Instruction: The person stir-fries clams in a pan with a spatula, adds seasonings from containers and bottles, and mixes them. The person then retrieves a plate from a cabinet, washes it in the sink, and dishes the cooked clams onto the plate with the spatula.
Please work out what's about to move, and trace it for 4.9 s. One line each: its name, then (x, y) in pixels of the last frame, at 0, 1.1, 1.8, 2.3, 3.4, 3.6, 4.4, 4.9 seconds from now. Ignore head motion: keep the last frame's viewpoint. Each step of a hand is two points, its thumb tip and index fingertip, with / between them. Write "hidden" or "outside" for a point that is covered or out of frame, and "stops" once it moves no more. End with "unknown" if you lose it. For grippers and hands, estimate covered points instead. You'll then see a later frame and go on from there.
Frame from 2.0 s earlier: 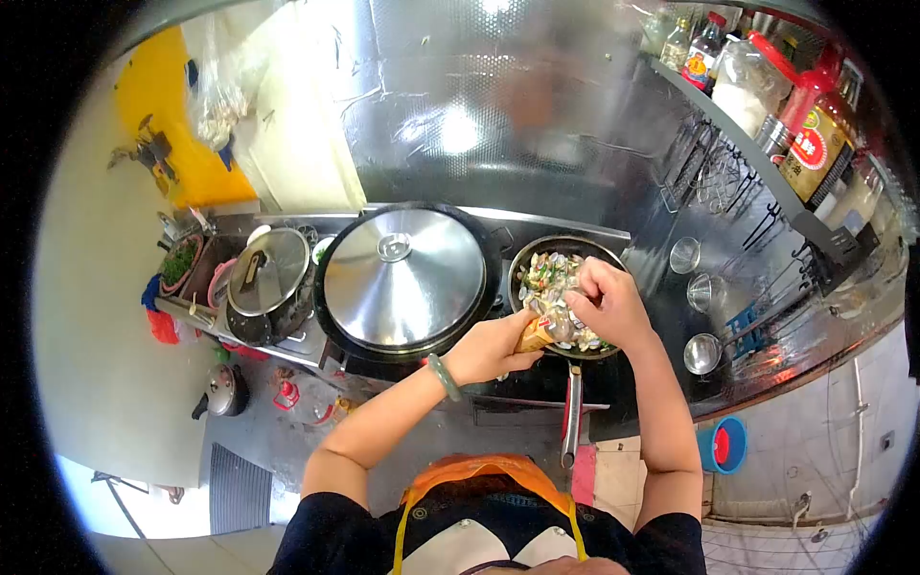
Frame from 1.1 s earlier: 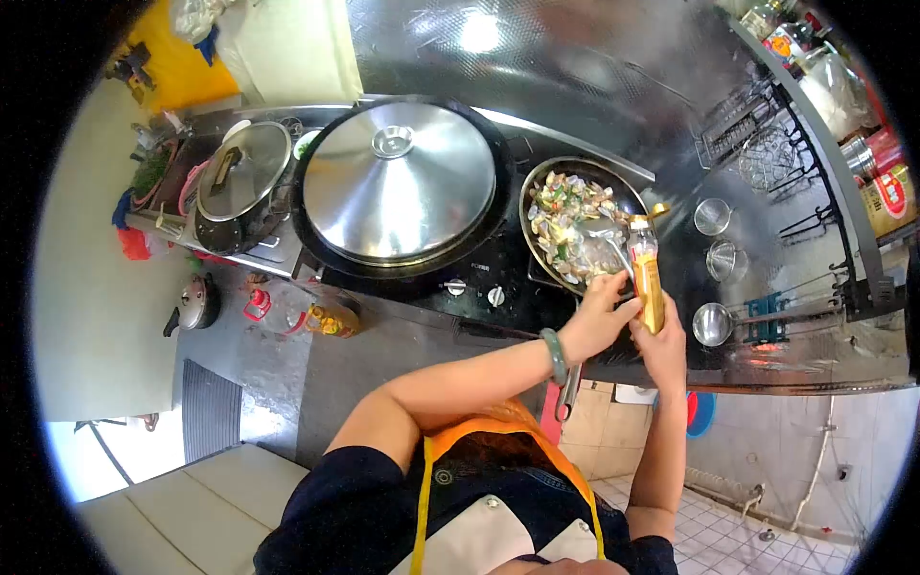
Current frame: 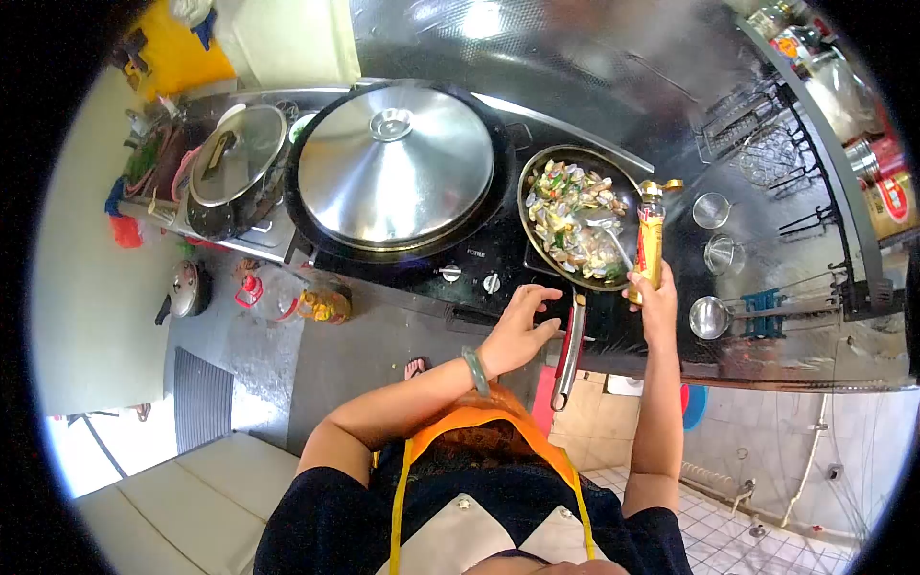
small yellow-labeled seasoning bottle: (648, 244) (627, 294) (791, 23) (787, 38) hidden hidden hidden hidden
metal spatula with wooden handle: (627, 260) (627, 260) (627, 260) (627, 260) (665, 328) (622, 287) (661, 282) (627, 233)
left hand: (558, 325)/(559, 295) (621, 318)/(618, 282) (803, 30)/(785, 13) unknown
right hand: (635, 274)/(648, 256) (672, 272)/(675, 242) (657, 409)/(656, 397) (642, 402)/(640, 393) (705, 389)/(707, 359) (655, 354)/(660, 328) (751, 308)/(725, 288) (691, 246)/(669, 224)

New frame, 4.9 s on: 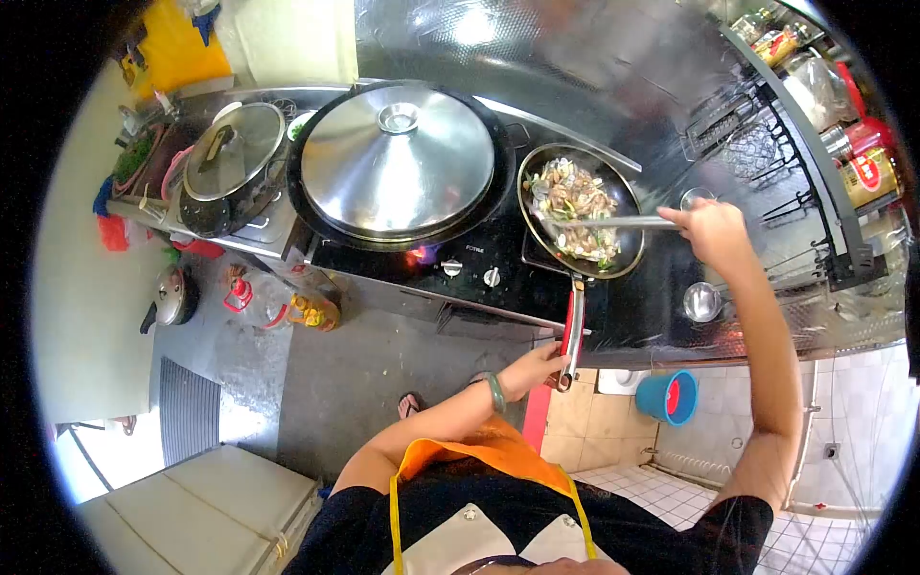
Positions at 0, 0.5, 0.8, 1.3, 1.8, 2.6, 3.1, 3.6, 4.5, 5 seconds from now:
metal spatula with wooden handle: (625, 221) (663, 241) (690, 292) (629, 243) (628, 254) (628, 274) stops
large cooking oil jug with yellow cap: (313, 312) (313, 312) (313, 312) (313, 312) (313, 312) (313, 312) (313, 312) (294, 307) (320, 386) (499, 309)
left hand: (570, 357)/(575, 349) (574, 358)/(578, 356) (573, 360)/(578, 355) (572, 361)/(575, 358) (572, 362)/(577, 359) (369, 415)/(370, 414) (339, 416)/(318, 397) (281, 448)/(271, 443) (280, 437)/(295, 421) (397, 396)/(388, 363)
right hand: (687, 227)/(667, 208) (703, 270)/(696, 257) (738, 332)/(733, 315) (666, 295)/(666, 279) (663, 307)/(663, 292) (567, 356)/(564, 348) (337, 344)/(335, 348) (288, 328)/(293, 316) (338, 390)/(326, 349) (577, 287)/(593, 258)

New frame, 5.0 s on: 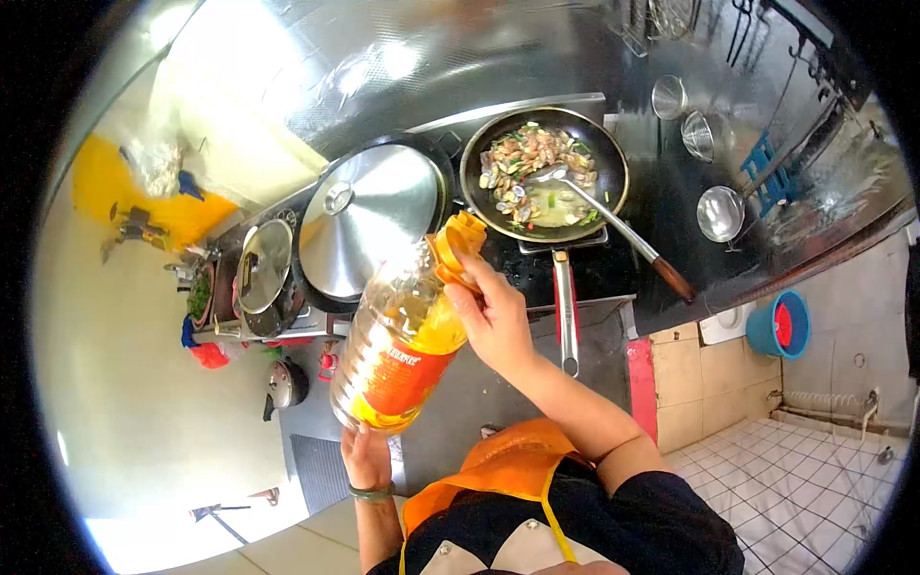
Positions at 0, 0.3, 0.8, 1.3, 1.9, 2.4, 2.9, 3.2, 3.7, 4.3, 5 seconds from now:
large cooking oil jug with yellow cap: (402, 338) (429, 306) (451, 280) (455, 279) (458, 281) (461, 283) (448, 315) (405, 386) (390, 396) (413, 362) (413, 363)
left hand: (361, 425)/(361, 400) (380, 395)/(375, 367) (392, 370)/(386, 338) (388, 375)/(382, 341) (395, 378)/(384, 343) (404, 383)/(395, 348) (415, 386)/(446, 361) (387, 423)/(408, 399) (412, 507)/(421, 509) (433, 509)/(439, 510) (379, 433)/(382, 432)
right hand: (448, 293)/(455, 255) (501, 239)/(505, 214) (534, 214)/(533, 199) (537, 212)/(537, 199) (540, 211)/(537, 201) (534, 215)/(534, 203) (428, 314)/(409, 267) (356, 412)/(338, 388) (379, 401)/(384, 387) (408, 354)/(421, 357) (715, 357)/(711, 360)

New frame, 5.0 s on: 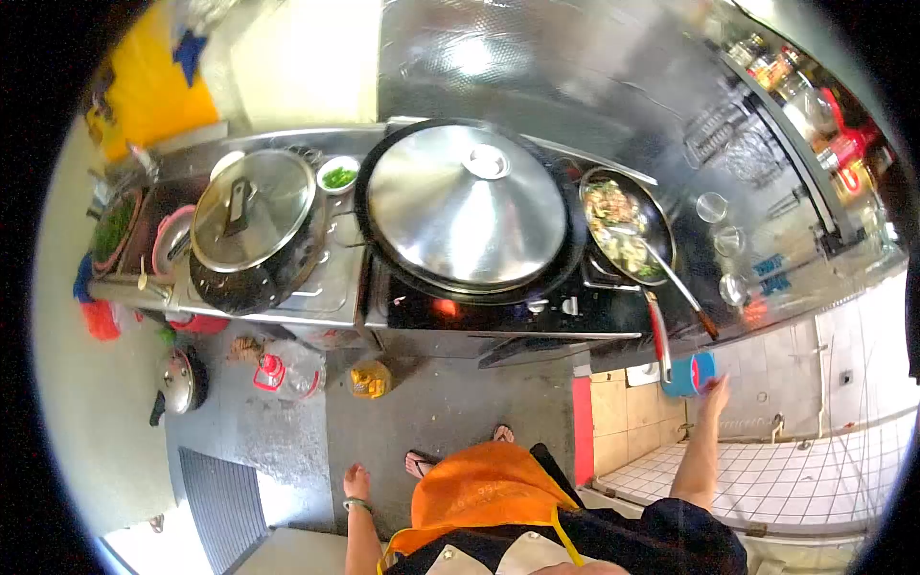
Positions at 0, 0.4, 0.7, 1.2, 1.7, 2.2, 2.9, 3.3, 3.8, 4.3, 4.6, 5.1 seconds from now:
metal spatula with wooden handle: (671, 275) (672, 274) (735, 295) (706, 293) (729, 279) (695, 250) (700, 250) (722, 269) (711, 247) (685, 208) (708, 221) (703, 270)
frying pan with red and steel handle: (627, 227) (627, 227) (627, 226) (631, 229) (630, 229) (641, 245) (647, 246) (649, 247) (650, 242) (654, 243) stops
left hand: (362, 464)/(362, 462) (596, 402)/(592, 394) (668, 363)/(661, 357) (670, 360)/(667, 360) (669, 341)/(668, 343) (680, 352)/(676, 358) (683, 351)/(678, 356) (677, 349)/(672, 360) (669, 344)/(666, 346) stops
right hand: (718, 374)/(709, 378) (702, 325)/(708, 303) (770, 345)/(770, 320) (741, 330)/(738, 308) (780, 289)/(771, 279) (749, 256)/(736, 247) (745, 257)/(734, 254) (766, 266)/(754, 263) (747, 271)/(744, 258) (730, 227)/(727, 220) (759, 239)/(755, 228) (740, 278)/(744, 283)

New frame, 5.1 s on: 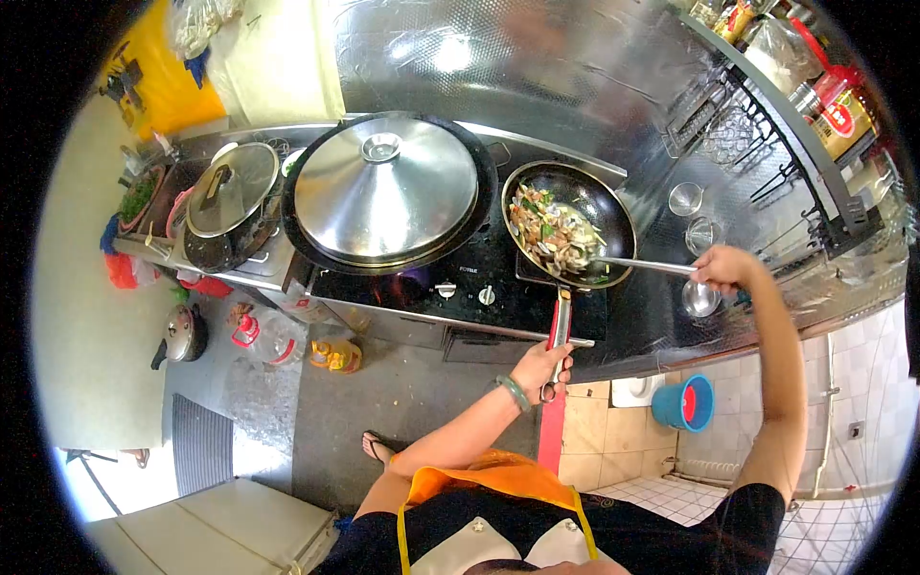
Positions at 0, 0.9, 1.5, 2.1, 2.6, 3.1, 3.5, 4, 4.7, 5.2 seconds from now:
metal spatula with wooden handle: (647, 264) (631, 248) (608, 265) (619, 266) (628, 269) (664, 293) (631, 251) (620, 271) (652, 295) (646, 295)
left hand: (569, 342)/(568, 354) (487, 298)/(489, 288) (553, 344)/(565, 347) (555, 344)/(563, 351) (553, 343)/(562, 351) (545, 355)/(561, 365) (522, 380)/(528, 381) (460, 409)/(460, 405) (409, 436)/(408, 436) (400, 439)/(399, 440)
right hand: (693, 277)/(701, 284) (672, 300)/(679, 292) (649, 326)/(655, 301) (659, 326)/(654, 295) (667, 328)/(663, 301) (710, 360)/(700, 329) (668, 314)/(662, 286) (671, 321)/(656, 295) (696, 356)/(690, 329) (694, 354)/(683, 326)

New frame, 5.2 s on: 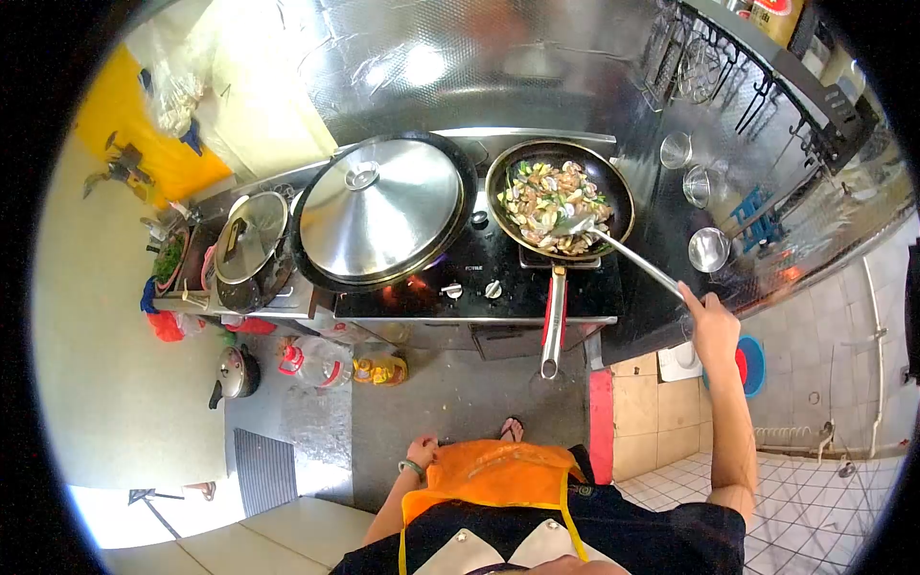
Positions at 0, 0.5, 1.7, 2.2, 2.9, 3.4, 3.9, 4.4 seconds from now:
metal spatula with wooden handle: (637, 259) (636, 240) (600, 246) hidden hidden hidden hidden hidden
gray cabinet door with black handle: (428, 336) (428, 336) (428, 336) (428, 340) (386, 377) (396, 388) (418, 389) (418, 389)
left hand: (435, 438)/(435, 440) (420, 455)/(420, 455) (404, 480)/(404, 481) (403, 477)/(405, 475) (345, 427)/(343, 419) (342, 429)/(342, 420) (368, 447)/(361, 446) (437, 451)/(435, 449)
right hand: (705, 314)/(685, 285) (690, 300)/(673, 269) (453, 362)/(453, 364) (429, 352)/(429, 347) (434, 347)/(433, 354) (447, 351)/(447, 355) (470, 359)/(469, 362) (455, 345)/(454, 346)

